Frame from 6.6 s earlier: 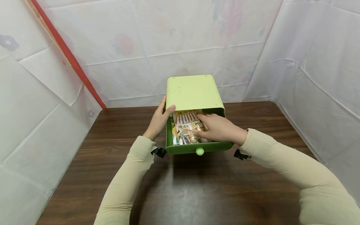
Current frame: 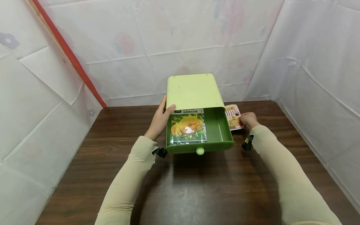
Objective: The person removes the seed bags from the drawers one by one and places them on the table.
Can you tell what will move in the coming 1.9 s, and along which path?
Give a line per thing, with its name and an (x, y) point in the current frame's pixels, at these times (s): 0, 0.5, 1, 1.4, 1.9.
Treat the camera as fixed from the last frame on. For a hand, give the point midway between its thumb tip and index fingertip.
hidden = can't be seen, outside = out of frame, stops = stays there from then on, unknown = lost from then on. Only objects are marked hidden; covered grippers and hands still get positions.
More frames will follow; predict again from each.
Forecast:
right hand: (236, 119) (234, 126) (235, 127) (234, 128) (234, 112)

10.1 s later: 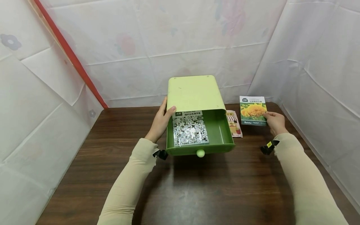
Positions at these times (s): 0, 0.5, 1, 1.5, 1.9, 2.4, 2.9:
yellow sunflower seed bag: (253, 111) (249, 120) (249, 122) stops
right hand: (262, 112) (258, 120) (256, 124) (255, 128) (255, 129) (257, 124) (250, 97)

